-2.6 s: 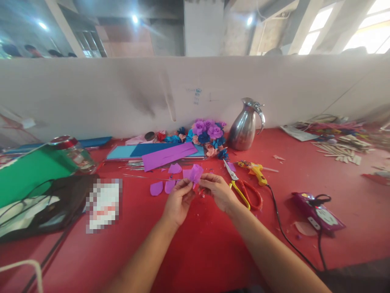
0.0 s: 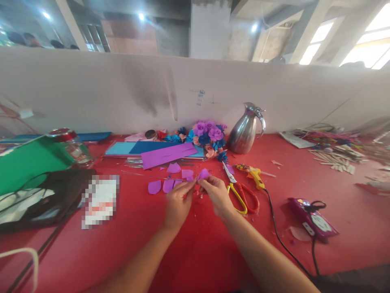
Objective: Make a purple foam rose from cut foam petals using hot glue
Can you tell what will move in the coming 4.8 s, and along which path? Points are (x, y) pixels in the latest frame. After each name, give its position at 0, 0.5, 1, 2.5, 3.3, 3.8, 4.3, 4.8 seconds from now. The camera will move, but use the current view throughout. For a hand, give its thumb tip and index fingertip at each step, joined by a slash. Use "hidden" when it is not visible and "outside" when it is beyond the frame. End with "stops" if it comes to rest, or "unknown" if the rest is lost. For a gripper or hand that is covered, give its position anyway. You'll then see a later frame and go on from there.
purple foam rosebud: (203, 174) (201, 173) (195, 178) (199, 177) (193, 173) (193, 175) stops
left hand: (195, 189)/(198, 181) (194, 187)/(196, 179) (192, 183)/(193, 183) (196, 187)/(194, 186) (197, 184)/(195, 181) (194, 186)/(192, 181) (194, 187)/(192, 182) (193, 189)/(190, 186)
right hand: (199, 180)/(201, 185) (197, 180)/(198, 185) (193, 184)/(192, 187) (193, 186)/(196, 186) (197, 182)/(194, 184) (193, 186)/(193, 185) (194, 185)/(194, 188) (192, 187)/(192, 189)

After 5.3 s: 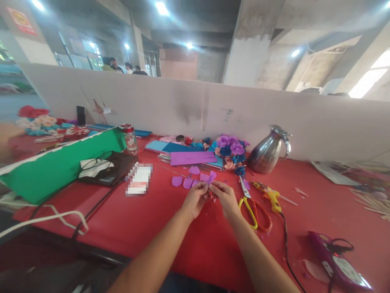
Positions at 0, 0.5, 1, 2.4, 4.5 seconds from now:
purple foam rosebud: (211, 177) (211, 177) (220, 176) (211, 181) (208, 183)
left hand: (210, 186)/(207, 189) (211, 188)/(207, 190) (211, 192)/(210, 193) (120, 210)/(119, 214) (144, 168)/(144, 162)
right hand: (209, 186)/(209, 185) (209, 186)/(210, 186) (216, 182)/(215, 186) (208, 188)/(207, 192) (207, 189)/(205, 192)

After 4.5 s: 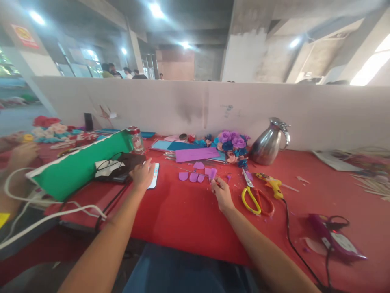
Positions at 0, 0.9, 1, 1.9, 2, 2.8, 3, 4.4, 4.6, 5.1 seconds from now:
left hand: (153, 165)/(152, 159) (217, 179)/(215, 176) (217, 179)/(214, 176) (216, 179)/(215, 176) (216, 180)/(215, 178) (216, 180)/(215, 177) (216, 180)/(215, 178) (218, 181)/(216, 180) (217, 180)/(215, 179) (214, 176)/(210, 175)

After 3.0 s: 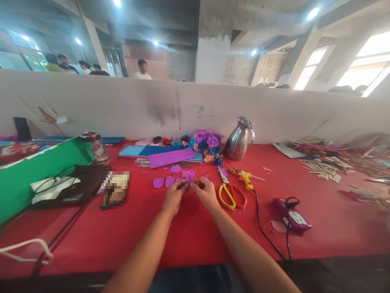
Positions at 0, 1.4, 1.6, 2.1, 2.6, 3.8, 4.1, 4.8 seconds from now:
yellow hot glue gun: (244, 176) (244, 176) (244, 176) hidden hidden (212, 183) stops

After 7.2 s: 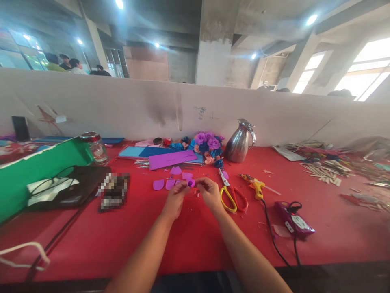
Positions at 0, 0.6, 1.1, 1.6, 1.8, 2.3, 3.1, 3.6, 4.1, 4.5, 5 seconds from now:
purple foam rosebud: (191, 183) (177, 172) (153, 168) (149, 168) (145, 169) (157, 173) (208, 183) (192, 174) (186, 170) (186, 171) (178, 176)
purple foam petal: (187, 176) (187, 176) (187, 176) (187, 176) (185, 176) (191, 173) (202, 172) (200, 175) (198, 174) (195, 186) (191, 188)
left hand: (191, 186)/(191, 184) (181, 180)/(178, 181) (159, 176)/(154, 178) (156, 177)/(151, 177) (153, 177)/(149, 177) (162, 179)/(158, 178) (203, 190)/(202, 191) (191, 181)/(190, 182) (189, 178)/(186, 179) (193, 181)/(191, 179) (194, 182)/(190, 182)
right hand: (197, 185)/(193, 184) (225, 171)/(219, 176) (231, 172)/(227, 174) (193, 174)/(193, 176) (189, 175)/(193, 176) (193, 173)/(192, 173) (206, 172)/(207, 172) (204, 173)/(204, 172) (203, 173)/(203, 173) (199, 182)/(195, 180) (196, 186)/(193, 177)

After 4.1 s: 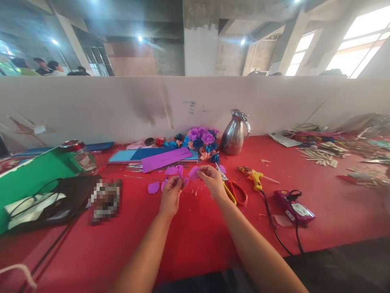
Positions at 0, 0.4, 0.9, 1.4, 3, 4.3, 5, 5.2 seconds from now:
purple foam rosebud: (179, 170) (180, 172) (172, 178) (175, 178) (185, 179) (192, 181) (191, 181) (186, 179)
yellow hot glue gun: (255, 176) (255, 176) (255, 176) (255, 176) (226, 189) (216, 191) (243, 172) (248, 174)
purple foam petal: (194, 173) (192, 185) (189, 187) (192, 188) (192, 198) (192, 195) stops
left hand: (183, 179)/(181, 180) (188, 181)/(186, 180) (190, 183)/(185, 182) (192, 185)/(190, 187) (191, 192)/(189, 194) (192, 198)/(190, 197) (192, 199)/(190, 195) (192, 195)/(190, 193)
right hand: (197, 172)/(198, 171) (195, 182)/(191, 180) (192, 186)/(189, 176) (196, 185)/(191, 177) (222, 198)/(223, 193) (214, 199)/(215, 193) (237, 175)/(238, 179) (247, 176)/(248, 181)

